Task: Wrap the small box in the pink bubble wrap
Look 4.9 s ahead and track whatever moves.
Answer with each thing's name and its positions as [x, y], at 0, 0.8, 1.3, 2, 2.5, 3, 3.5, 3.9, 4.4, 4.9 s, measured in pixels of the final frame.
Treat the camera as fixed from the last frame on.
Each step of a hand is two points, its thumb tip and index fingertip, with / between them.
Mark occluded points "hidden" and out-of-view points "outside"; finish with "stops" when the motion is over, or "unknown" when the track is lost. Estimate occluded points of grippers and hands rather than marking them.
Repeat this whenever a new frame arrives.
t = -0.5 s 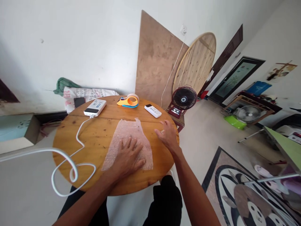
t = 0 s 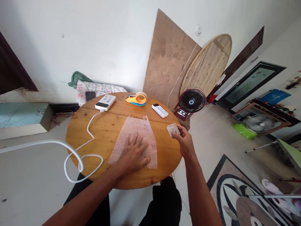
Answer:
pink bubble wrap sheet: [136, 138] [136, 143] [136, 143] [136, 143] [136, 143] [136, 143] [137, 143] [137, 142] [142, 134] [142, 134]
small white and orange box: hidden [145, 135] [141, 139] [141, 140] [141, 140] [144, 140] stops
left hand: [148, 158]/[148, 144] [130, 143]/[134, 140] [129, 140]/[133, 139] [129, 141]/[133, 140] [130, 141]/[133, 139] [127, 164]/[133, 161] [131, 157]/[131, 160] [129, 163]/[130, 166] [135, 141]/[135, 143] [138, 136]/[139, 128]

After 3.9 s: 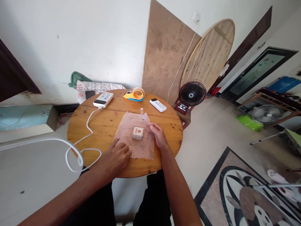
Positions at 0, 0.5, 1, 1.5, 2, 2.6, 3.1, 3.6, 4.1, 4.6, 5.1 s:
pink bubble wrap sheet: [134, 136] [138, 128] [139, 128] [140, 129] [139, 129] [139, 128] [135, 126] [132, 127] [131, 128] [137, 125] [140, 125]
left hand: [126, 155]/[128, 158] [131, 134]/[131, 136] [135, 130]/[136, 123] [140, 130]/[138, 131] [140, 130]/[138, 132] [140, 129]/[140, 127] [138, 128]/[138, 126] [125, 127]/[122, 123] [123, 132]/[119, 135] [135, 128]/[131, 130] [140, 129]/[138, 133]
right hand: [150, 128]/[147, 126] [157, 124]/[150, 123] [146, 133]/[145, 128] [147, 131]/[147, 131] [147, 131]/[148, 132] [147, 131]/[148, 126] [138, 136]/[137, 131] [139, 135]/[137, 133] [139, 135]/[137, 131] [139, 136]/[135, 132] [140, 136]/[139, 128]

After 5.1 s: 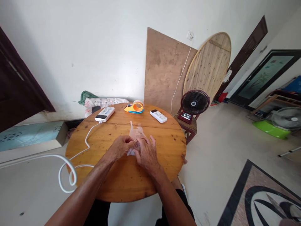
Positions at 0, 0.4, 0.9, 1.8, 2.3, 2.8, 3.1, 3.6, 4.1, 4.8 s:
pink bubble wrap sheet: [136, 138] [136, 136] [138, 141] [140, 139] [135, 137] [132, 137] [131, 134] [133, 136] [136, 136] [136, 137]
left hand: [135, 143]/[133, 147] [133, 149]/[137, 152] [135, 149]/[136, 152] [135, 150]/[137, 151] [133, 151]/[137, 152] [131, 151]/[137, 150] [129, 147]/[132, 146] [134, 146]/[133, 149] stops
right hand: [136, 151]/[135, 141] [140, 150]/[137, 140] [147, 142]/[148, 136] [147, 145]/[147, 141] [140, 141]/[140, 136] [139, 142]/[135, 144] [134, 152]/[133, 139] [137, 141]/[136, 131] [140, 134]/[140, 132] [139, 130]/[139, 129]

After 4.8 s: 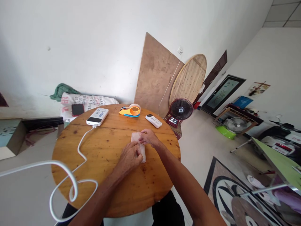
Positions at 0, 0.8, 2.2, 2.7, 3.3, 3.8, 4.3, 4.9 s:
pink bubble wrap sheet: [139, 143] [138, 142] [140, 142] [141, 146] [139, 155] [137, 160] [136, 160] [138, 162]
left hand: [138, 155]/[139, 156] [138, 155]/[143, 152] [138, 155]/[141, 149] [137, 155]/[137, 149] [137, 155]/[138, 149] [131, 161]/[136, 155] [130, 160]/[138, 151] [136, 162]/[139, 158]
right hand: [141, 136]/[139, 135] [140, 137]/[142, 138] [145, 138]/[147, 137] [146, 143]/[148, 142] [144, 156]/[145, 157] [144, 165]/[141, 165] [143, 165]/[138, 166] [144, 167]/[139, 168]

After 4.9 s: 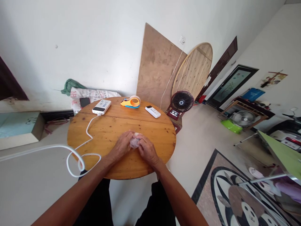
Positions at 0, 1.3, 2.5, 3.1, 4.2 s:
pink bubble wrap sheet: [135, 142] [135, 135] [134, 136] [135, 136] [136, 137]
left hand: [134, 142]/[136, 139] [136, 128]/[135, 129] [136, 131]/[135, 129] [135, 138]/[138, 130] [138, 135]/[140, 131]
right hand: [140, 146]/[136, 147] [138, 139]/[140, 131] [137, 137]/[141, 128] [138, 138]/[141, 128] [139, 136]/[140, 129]

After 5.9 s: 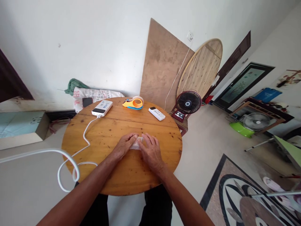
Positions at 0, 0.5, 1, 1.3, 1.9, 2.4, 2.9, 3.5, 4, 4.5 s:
left hand: [137, 136]/[139, 136] [137, 138]/[138, 133] [136, 138]/[136, 130] [136, 138]/[136, 130] [130, 134]/[128, 128] [130, 136]/[129, 131] [133, 136]/[131, 132] stops
right hand: [141, 147]/[137, 141] [140, 149]/[139, 140] [140, 148]/[138, 140] [140, 148]/[138, 142] [137, 149]/[136, 139] [150, 141]/[146, 137] [146, 144]/[144, 136] [145, 145]/[144, 138] [144, 145]/[143, 137] [144, 143]/[144, 135]

